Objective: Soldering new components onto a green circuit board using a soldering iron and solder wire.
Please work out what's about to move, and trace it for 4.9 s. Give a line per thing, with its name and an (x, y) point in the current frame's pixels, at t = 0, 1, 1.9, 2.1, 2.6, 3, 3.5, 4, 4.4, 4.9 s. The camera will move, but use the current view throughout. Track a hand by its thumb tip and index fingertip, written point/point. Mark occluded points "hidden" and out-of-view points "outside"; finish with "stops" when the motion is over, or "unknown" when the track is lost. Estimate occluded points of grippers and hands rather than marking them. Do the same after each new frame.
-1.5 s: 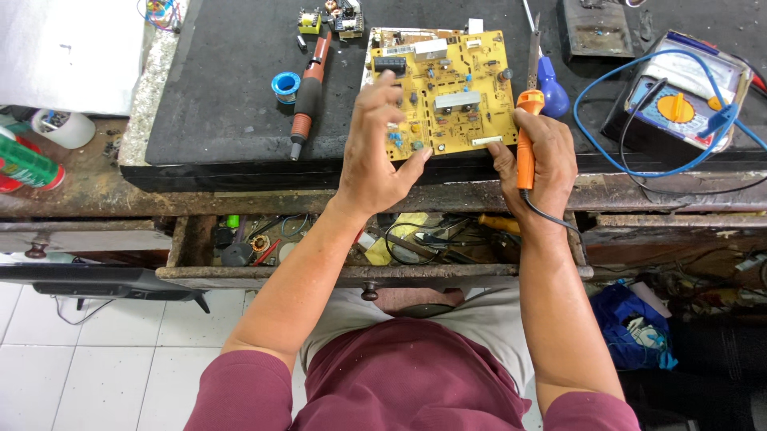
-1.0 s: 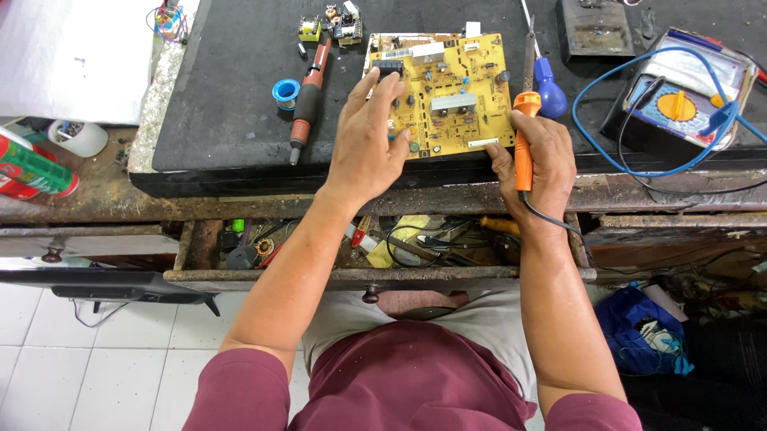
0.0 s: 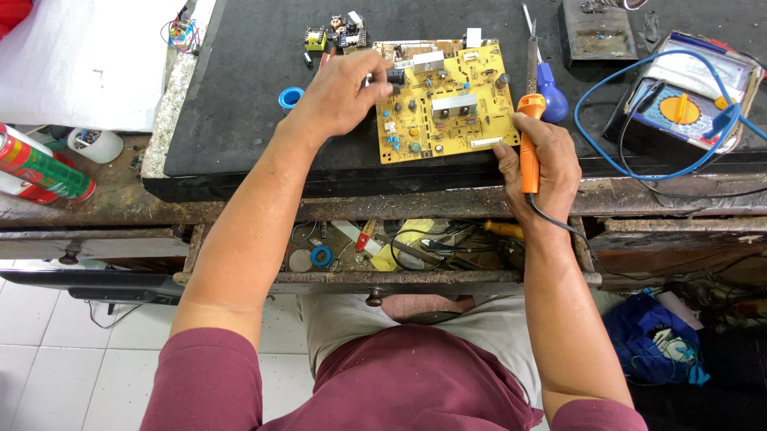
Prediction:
green and yellow circuit board: (446, 103) (446, 102) (445, 102) (447, 101) (444, 102) (495, 59) (463, 83) (458, 87) (462, 92) (463, 74)
orange soldering iron: (531, 114) (533, 112) (533, 110) (534, 107) (535, 89) (637, 66) (571, 32) (553, 83) (511, 136) (508, 135)
left hand: (388, 94)/(378, 95) (371, 108)/(376, 96) (384, 118)/(377, 99) (387, 102)/(376, 98) (385, 98)/(381, 105) (382, 58)/(407, 63) (406, 95)/(408, 91) (402, 108)/(403, 118) (397, 126)/(404, 118) (405, 118)/(400, 117)
right hand: (499, 150)/(519, 123) (501, 149)/(522, 122) (503, 148)/(523, 120) (502, 148)/(523, 120) (511, 124)/(523, 92) (580, 116)/(633, 95) (548, 82)/(569, 36) (520, 131)/(543, 90) (518, 162)/(535, 133) (514, 145)/(532, 135)

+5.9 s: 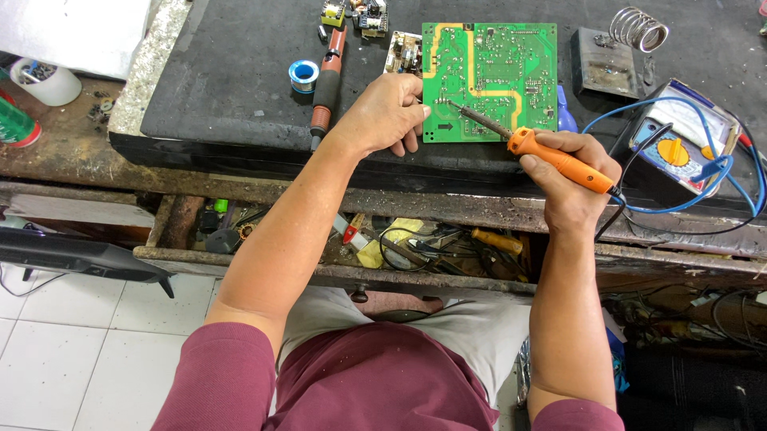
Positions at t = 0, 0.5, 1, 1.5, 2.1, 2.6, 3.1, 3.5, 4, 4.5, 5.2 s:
green and yellow circuit board: (489, 83) (492, 83) (483, 81) (500, 79) (496, 76) (495, 55) (464, 62) (461, 61) (461, 63) stops
orange soldering iron: (526, 144) (521, 147) (528, 156) (519, 167) (533, 112) (533, 106) (548, 163) (538, 165) (535, 163) (539, 156) (542, 151)
left hand: (426, 115)/(429, 112) (426, 115)/(416, 121) (435, 144)/(434, 147) (429, 139)/(417, 73) (444, 145)/(417, 102) (446, 132)/(420, 109) (429, 141)/(391, 82) (425, 136)/(392, 74) stops
right hand: (526, 163)/(546, 146) (521, 163)/(540, 152) (522, 170)/(546, 161) (513, 186)/(539, 174) (535, 140)/(554, 117) (538, 134)/(553, 110) (551, 181)/(566, 171) (539, 185)/(555, 174) (536, 182)/(551, 172) (542, 174)/(557, 165) (544, 169)/(558, 157)

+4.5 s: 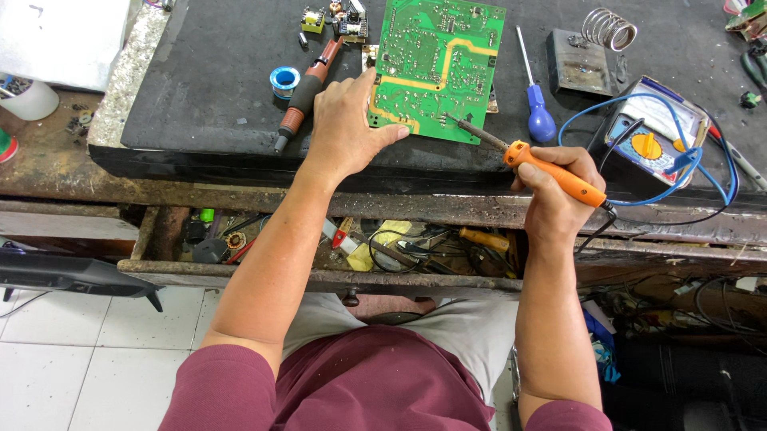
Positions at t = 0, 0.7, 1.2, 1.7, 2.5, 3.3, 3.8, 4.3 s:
red and black desoldering pump: (306, 93) (306, 93) (317, 73) (307, 63) (363, 67) (414, 36) (424, 35) (459, 51)
left hand: (407, 138)/(377, 81) (407, 136)/(374, 78) (337, 99)/(314, 80) (312, 90)/(299, 76) (380, 79)/(387, 82) (428, 36)/(430, 23) (439, 41)/(439, 33) (476, 62)/(477, 56)

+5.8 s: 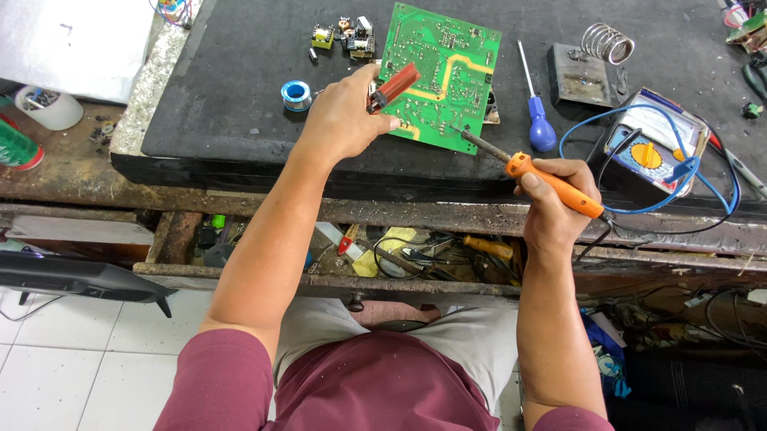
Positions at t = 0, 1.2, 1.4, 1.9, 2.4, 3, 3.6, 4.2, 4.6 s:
green and yellow circuit board: (439, 78) (419, 99) stops
orange soldering iron: (523, 166) (510, 181) (510, 181) (511, 183) (508, 186) (507, 188) (508, 187) (514, 178) (522, 152)
red and black desoldering pump: (373, 103) (367, 131) (369, 131) (373, 127) stops
left hand: (396, 128)/(374, 69) (399, 169)/(370, 101) (398, 168)/(373, 98) (402, 170)/(369, 92) (399, 169)/(367, 90) (399, 169)/(368, 93) (399, 169)/(368, 94) (398, 170)/(363, 111) (398, 170)/(365, 107)
right hand: (528, 182)/(540, 174) (515, 196)/(531, 186) (516, 198)/(530, 187) (516, 202)/(532, 189) (510, 208)/(528, 193) (508, 209)/(526, 195) (509, 208)/(526, 194) (516, 198)/(534, 184) (527, 176)/(537, 152)

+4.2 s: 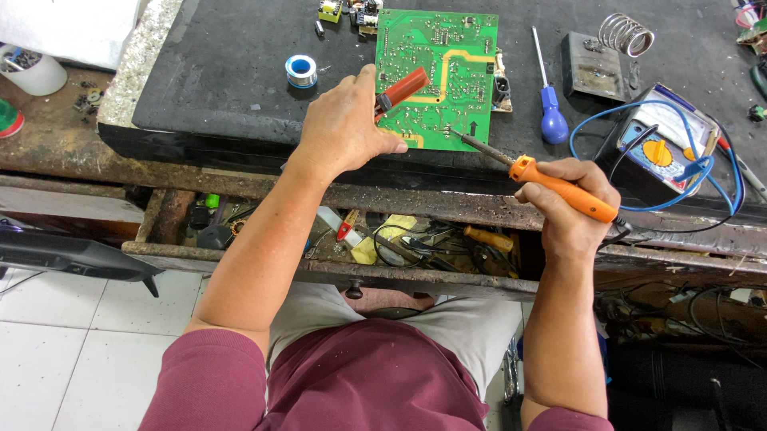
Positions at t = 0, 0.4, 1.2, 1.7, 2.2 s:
orange soldering iron: (526, 170) (537, 144) (538, 112) (531, 151) (522, 172)
red and black desoldering pump: (379, 107) (381, 106) (381, 106) (288, 37) (351, 84)
blue solder wire spool: (301, 71) (301, 71) (301, 71) (308, 74) (347, 82)
left hand: (405, 156)/(371, 91) (405, 156)/(374, 88) (404, 156)/(373, 83) (318, 65)/(293, 32) (365, 105)/(358, 71)
right hand: (527, 191)/(546, 178) (541, 169)/(553, 144) (551, 131)/(553, 106) (533, 168)/(547, 151) (522, 193)/(541, 175)

